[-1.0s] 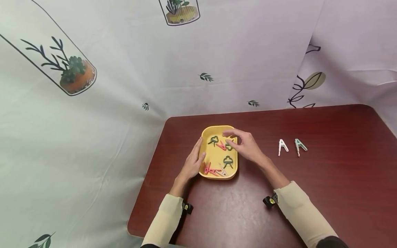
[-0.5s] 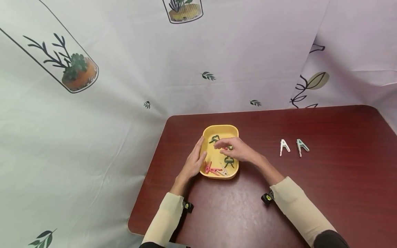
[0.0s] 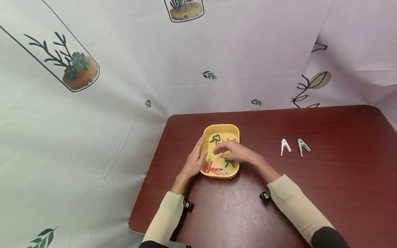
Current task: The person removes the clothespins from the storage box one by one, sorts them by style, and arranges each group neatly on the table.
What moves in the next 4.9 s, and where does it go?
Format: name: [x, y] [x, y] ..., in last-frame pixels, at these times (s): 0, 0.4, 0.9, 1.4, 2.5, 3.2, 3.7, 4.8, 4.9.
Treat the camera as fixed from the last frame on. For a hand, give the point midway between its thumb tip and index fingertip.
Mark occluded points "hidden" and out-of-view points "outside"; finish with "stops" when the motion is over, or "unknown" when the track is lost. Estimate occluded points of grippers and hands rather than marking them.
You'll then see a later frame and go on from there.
pale pink clothespin: [224, 171] [224, 171] [224, 171] [224, 171] [224, 170] [219, 165] [223, 158] [248, 141] [252, 141]
right hand: [215, 157] [215, 158] [216, 162] [217, 164] [217, 164] [212, 155] [218, 147] [251, 128] [255, 128]

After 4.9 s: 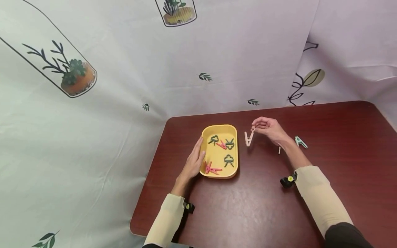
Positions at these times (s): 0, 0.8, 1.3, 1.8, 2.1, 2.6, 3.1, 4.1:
pale pink clothespin: [249, 140] [264, 139] [269, 141] [270, 139] [268, 139] [268, 141] [266, 144] [263, 147]
right hand: [252, 127] [271, 130] [278, 132] [277, 131] [273, 133] [276, 138] [275, 146] [267, 133]

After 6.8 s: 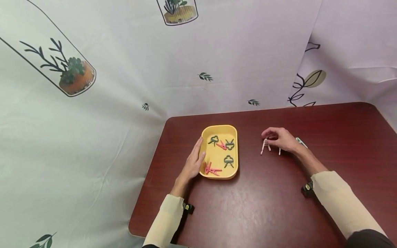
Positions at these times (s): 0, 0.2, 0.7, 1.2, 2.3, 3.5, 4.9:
red clothespin: [222, 146] [222, 146] [222, 146] [222, 146] [222, 146] [214, 143] [225, 135]
right hand: [263, 140] [263, 134] [255, 119] [229, 119] [213, 134] [208, 144] [221, 133]

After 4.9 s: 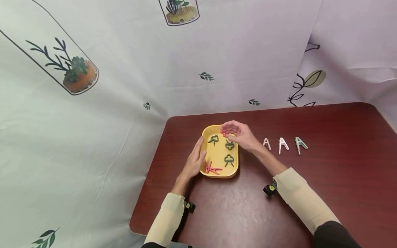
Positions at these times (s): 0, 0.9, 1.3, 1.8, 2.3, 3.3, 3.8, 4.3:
red clothespin: [225, 134] [259, 149] [263, 161] [266, 167] stops
right hand: [222, 132] [257, 150] [261, 161] [265, 157] [272, 156] [265, 164] stops

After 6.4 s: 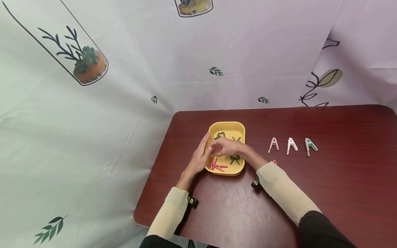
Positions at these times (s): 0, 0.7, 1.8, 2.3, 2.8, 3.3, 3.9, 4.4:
red clothespin: [214, 165] [214, 165] [217, 163] [217, 161] [219, 148] [222, 140] [238, 133] [262, 131]
right hand: [209, 155] [211, 159] [217, 162] [217, 161] [218, 147] [222, 140] [239, 132] [263, 131]

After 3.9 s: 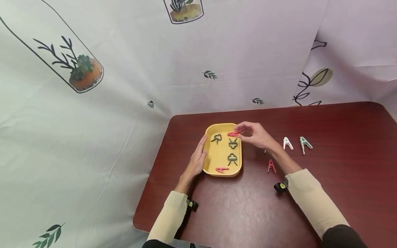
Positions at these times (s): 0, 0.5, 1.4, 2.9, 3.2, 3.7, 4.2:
red clothespin: [234, 134] [256, 131] [284, 145] [292, 165] stops
right hand: [235, 134] [258, 131] [287, 145] [294, 162] [292, 163] [296, 154] [293, 133]

